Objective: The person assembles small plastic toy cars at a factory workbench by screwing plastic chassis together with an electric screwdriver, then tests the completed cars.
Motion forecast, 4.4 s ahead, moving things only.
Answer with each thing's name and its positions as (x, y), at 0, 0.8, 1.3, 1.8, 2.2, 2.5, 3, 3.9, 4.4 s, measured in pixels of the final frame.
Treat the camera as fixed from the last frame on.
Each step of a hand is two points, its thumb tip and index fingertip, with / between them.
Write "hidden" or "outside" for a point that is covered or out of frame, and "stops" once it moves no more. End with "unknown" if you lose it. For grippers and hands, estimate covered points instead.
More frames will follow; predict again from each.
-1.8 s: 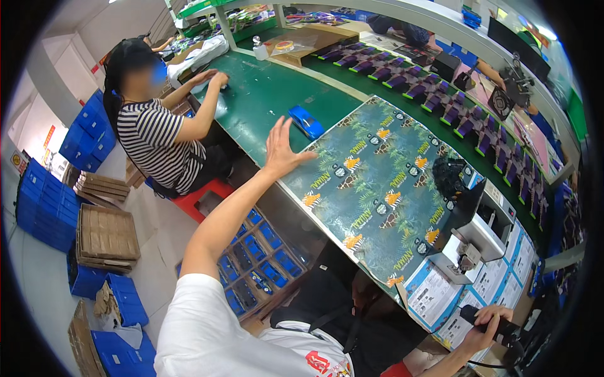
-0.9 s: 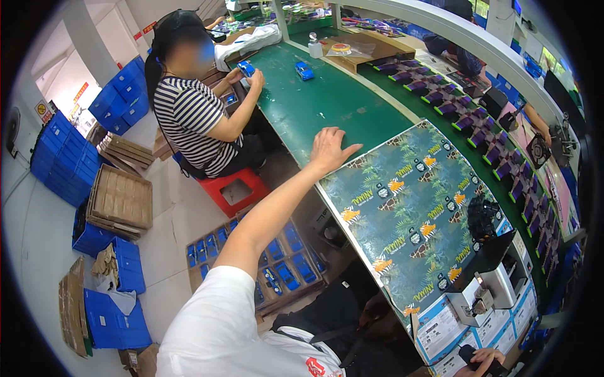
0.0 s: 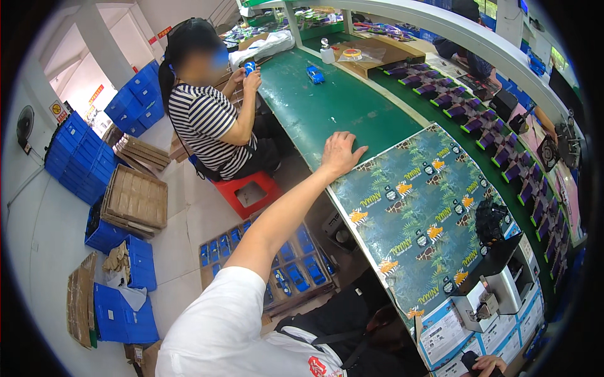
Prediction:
black electric screwdriver: (481, 368) (484, 369) (486, 373) (496, 370) hidden outside outside (488, 365) (488, 365)
blue toy car with black chassis: hidden hidden hidden hidden (534, 342) hidden (415, 254) (414, 276) (406, 276)
left hand: (364, 149)/(353, 139) (359, 148)/(350, 139) (463, 165)/(467, 148) (541, 319)/(547, 299) unknown
right hand: (498, 361)/(492, 363) (496, 358)/(494, 361) (493, 358)/(493, 359) (498, 358)/(496, 363) outside (492, 376)/(501, 376) unknown

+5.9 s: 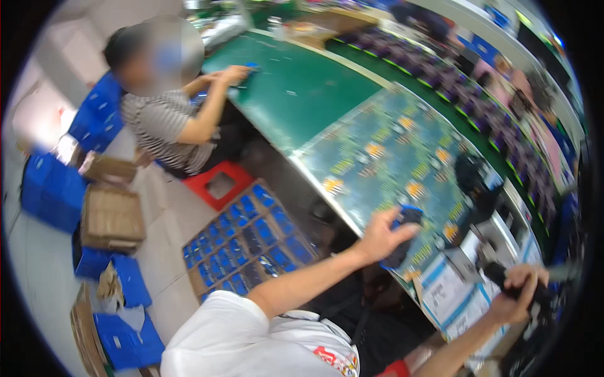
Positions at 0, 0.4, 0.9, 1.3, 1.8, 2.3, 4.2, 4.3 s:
black electric screwdriver: (514, 287) (520, 274) (513, 273) (484, 251) (468, 238) (472, 253) (457, 284) (456, 284)
blue toy car with black chassis: (400, 238) (388, 232) (393, 233) (396, 236) (401, 237) (400, 236) (397, 227) (396, 227)
left hand: (413, 229)/(413, 222) (399, 222)/(401, 212) (407, 224)/(409, 212) (410, 227)/(412, 218) (417, 231)/(417, 218) (416, 229)/(417, 220) (408, 238)/(408, 213) (407, 237)/(407, 213)
right hand: (533, 274)/(527, 279) (524, 255)/(525, 254) (539, 273)/(528, 261) (501, 252)/(495, 237) (472, 228)/(474, 231) (489, 250)/(481, 241) (451, 272)/(449, 267) (449, 273)/(448, 267)

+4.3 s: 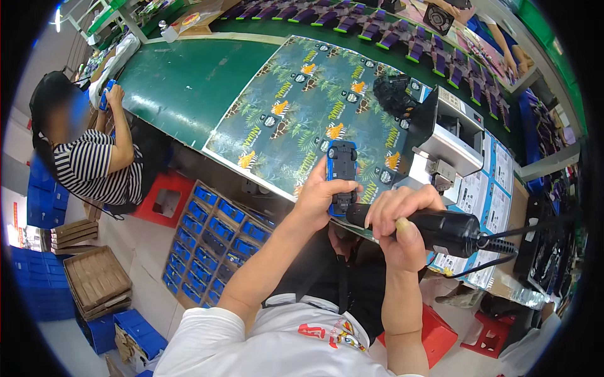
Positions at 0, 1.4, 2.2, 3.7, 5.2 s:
black electric screwdriver: (420, 227) (496, 245) (493, 244) (497, 244) (506, 232)
blue toy car with black chassis: (342, 178) (346, 172) (174, 76) hidden hidden
left hand: (356, 185)/(350, 159) (332, 138)/(353, 143) (206, 103)/(177, 96) (189, 110)/(175, 107) (230, 271)/(224, 275)
right hand: (404, 217)/(404, 209) (495, 227)/(497, 229) (494, 226)/(493, 227) (487, 224)/(482, 227) (508, 219)/(507, 211)

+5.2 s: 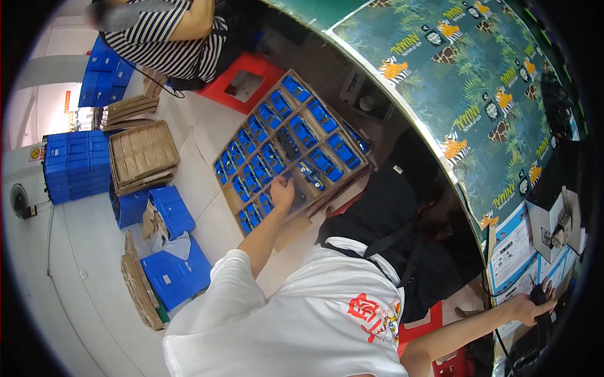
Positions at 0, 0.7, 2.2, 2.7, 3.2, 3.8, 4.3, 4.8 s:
blue toy car with black chassis: (343, 151) (343, 151) (413, 192) (447, 202) (447, 197) stops
left hand: (291, 180)/(282, 182) (322, 159)/(320, 148) (419, 144)/(456, 187) (463, 163)/(486, 204) (462, 157)/(487, 201) (461, 156)/(486, 200) (458, 158)/(486, 202) (455, 153)/(481, 199)
right hand: (552, 300)/(555, 290) (548, 296)/(555, 295) (502, 335)/(517, 333) (474, 258)/(500, 248) (470, 265)/(486, 257) (448, 274)/(459, 266) (477, 256)/(494, 247) (486, 260)/(497, 256)

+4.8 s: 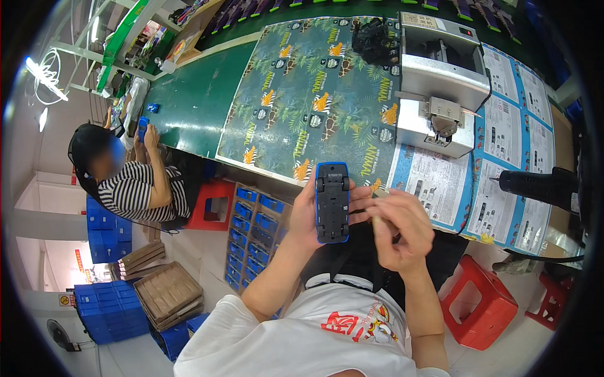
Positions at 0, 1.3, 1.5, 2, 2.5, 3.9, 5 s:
black electric screwdriver: (541, 187) (544, 162) (545, 164) (538, 164) (531, 150) (522, 165) (532, 163)
blue toy car with black chassis: (332, 203) (332, 161) (333, 157) (334, 160) (329, 163) (336, 161) (342, 109)
left hand: (307, 172)/(346, 182) (317, 137)/(343, 139) (317, 136)/(344, 141) (319, 139)/(345, 133) (317, 142)/(346, 134) (326, 141)/(351, 134) (367, 132)/(339, 94)
right hand: (381, 218)/(381, 207) (573, 166)/(550, 126) (574, 166)/(552, 130) (547, 133)/(545, 130) (533, 119)/(526, 121) (531, 125)/(519, 147) (536, 137)/(531, 138)

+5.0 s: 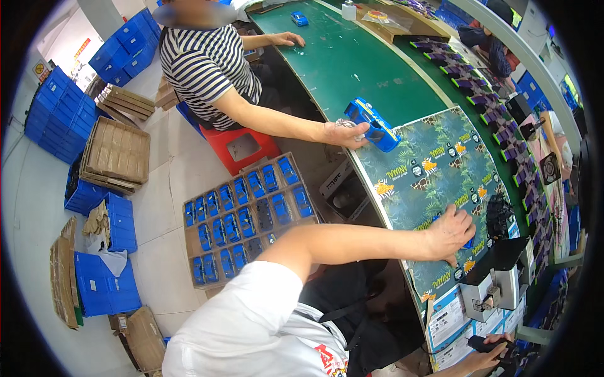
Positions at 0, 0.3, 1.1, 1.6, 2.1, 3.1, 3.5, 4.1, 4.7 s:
black electric screwdriver: (494, 349) (494, 350) (487, 353) (487, 354) (486, 354) (485, 357) (486, 356) (486, 359) (480, 365)
blue toy car with yellow side lettering: (372, 124) (372, 124) (413, 119) (419, 177) (423, 180) (435, 181) (437, 182) (436, 194) (431, 180)
left hand: (452, 260)/(468, 227) (390, 152)/(408, 111) (413, 113)/(404, 117) (424, 193)/(420, 171) (428, 200)/(423, 174) (434, 202)/(430, 174) (440, 192)/(430, 172) (431, 209)/(431, 169) (435, 201)/(426, 174)
right hand: (504, 340)/(501, 338) (503, 344)/(504, 336) (496, 349)/(497, 341) (490, 352)/(496, 341) (490, 354)/(496, 342) (486, 358)/(493, 346) (488, 359)/(495, 345) (491, 362)/(495, 348) (489, 371)/(491, 359)

